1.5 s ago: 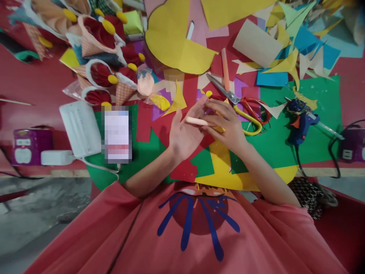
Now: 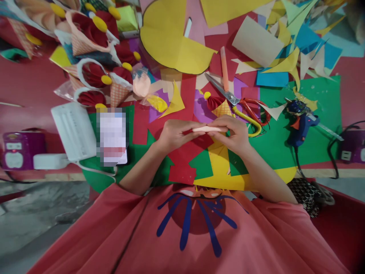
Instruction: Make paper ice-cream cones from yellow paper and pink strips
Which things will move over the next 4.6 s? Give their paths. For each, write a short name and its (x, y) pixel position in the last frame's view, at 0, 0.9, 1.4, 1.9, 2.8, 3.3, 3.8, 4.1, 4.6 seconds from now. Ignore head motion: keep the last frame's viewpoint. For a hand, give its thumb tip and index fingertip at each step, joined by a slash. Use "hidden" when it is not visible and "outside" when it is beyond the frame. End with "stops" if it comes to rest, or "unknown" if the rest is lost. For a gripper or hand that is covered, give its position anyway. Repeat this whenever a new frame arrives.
left hand: (205, 136)/(207, 126) (206, 133)/(208, 118) (209, 134)/(208, 117) (207, 128)/(205, 126) (206, 131)/(205, 120) (203, 129)/(203, 120) (204, 138)/(205, 110) (204, 131)/(205, 125) (204, 132)/(205, 126)
right hand: (208, 135)/(206, 127) (209, 129)/(207, 127) (210, 128)/(207, 124) (205, 140)/(205, 120) (209, 132)/(206, 123) (207, 132)/(206, 120) (209, 130)/(207, 127) (207, 138)/(204, 117) (206, 135)/(205, 122)

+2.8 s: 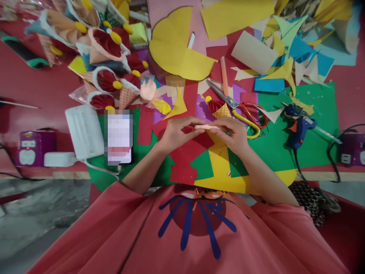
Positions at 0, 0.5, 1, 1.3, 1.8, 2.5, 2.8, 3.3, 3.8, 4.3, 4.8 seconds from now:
left hand: (206, 132)/(206, 122) (204, 130)/(204, 122) (205, 138)/(206, 112) (204, 131)/(206, 126) (204, 132)/(206, 128) (202, 132)/(206, 124) (200, 130)/(203, 123) (203, 132)/(207, 128) (205, 133)/(206, 127) (205, 140)/(206, 119) (206, 138)/(205, 122)

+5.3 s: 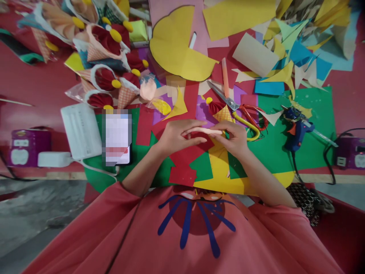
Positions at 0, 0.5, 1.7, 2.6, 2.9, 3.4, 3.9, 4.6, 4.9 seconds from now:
left hand: (207, 139)/(205, 128) (206, 133)/(205, 124) (209, 140)/(209, 127) (207, 136)/(210, 134) (207, 138)/(209, 131) (209, 137)/(207, 134) stops
right hand: (209, 135)/(208, 132) (210, 134)/(207, 128) (209, 135)/(208, 132) (207, 142)/(203, 125) (208, 138)/(204, 128) (207, 140)/(204, 128) (209, 136)/(206, 130) (208, 136)/(205, 130) (209, 141)/(205, 128)

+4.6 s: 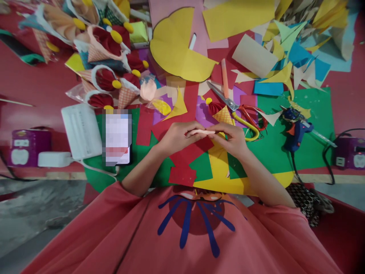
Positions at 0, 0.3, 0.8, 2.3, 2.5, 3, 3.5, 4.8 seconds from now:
pale pink strip: (203, 132) (204, 132) (205, 133) (208, 128) (207, 127) (212, 124) (216, 122) (210, 141)
left hand: (208, 134)/(204, 133) (207, 133)/(206, 135) (208, 138)/(207, 131) (207, 132)/(201, 128) (205, 129)/(201, 129) (205, 127)/(202, 129) (206, 130)/(203, 127) (209, 133)/(201, 137)
right hand: (207, 136)/(204, 130) (209, 141)/(205, 128) (208, 136)/(206, 127) (214, 130)/(212, 123) (217, 130)/(216, 120) (226, 120)/(221, 116) (223, 122)/(225, 115) (216, 142)/(217, 138)

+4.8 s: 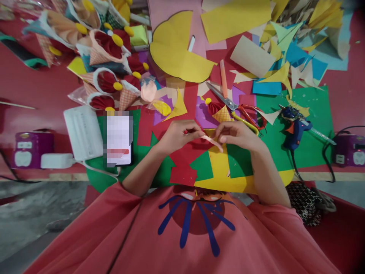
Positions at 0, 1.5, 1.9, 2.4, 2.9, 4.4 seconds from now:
pale pink strip: (210, 140) (206, 131) (207, 130) (207, 129) (206, 128) (204, 131)
left hand: (208, 132)/(201, 136) (207, 135)/(205, 129) (203, 131)/(204, 128) (201, 133)/(202, 123) (201, 128)/(201, 126) (208, 133)/(207, 129)
right hand: (216, 142)/(217, 137) (208, 133)/(208, 133) (209, 133)/(207, 129) (213, 129)/(210, 129) (207, 136)/(208, 123) (209, 136)/(208, 130)

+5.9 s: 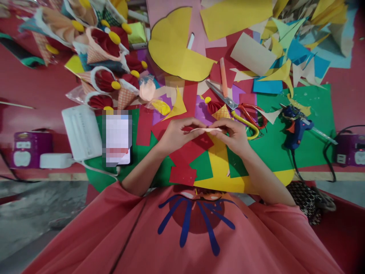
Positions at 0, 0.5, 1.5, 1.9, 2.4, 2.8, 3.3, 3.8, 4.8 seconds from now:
pale pink strip: (205, 130) (204, 131) (205, 133) (203, 130) (201, 132) (193, 142) (184, 135) (182, 129) (194, 129)
yellow paper cone with red swirl top: (218, 110) (218, 110) (218, 110) (218, 110) (218, 110) (218, 110) (216, 113) (209, 119) (203, 128)
left hand: (207, 131)/(205, 128) (208, 133)/(208, 128) (208, 135)/(206, 135) (205, 132)/(204, 134) (207, 137)/(207, 132) (206, 137)/(206, 135) (197, 120)/(191, 120) (193, 119)/(194, 116) (203, 130)/(202, 125)
right hand: (209, 132)/(208, 130) (207, 135)/(207, 125) (208, 135)/(207, 130) (213, 132)/(212, 128) (214, 131)/(210, 128) (209, 137)/(206, 135) (217, 119)/(220, 104) (212, 125)/(210, 109) (202, 135)/(206, 120)

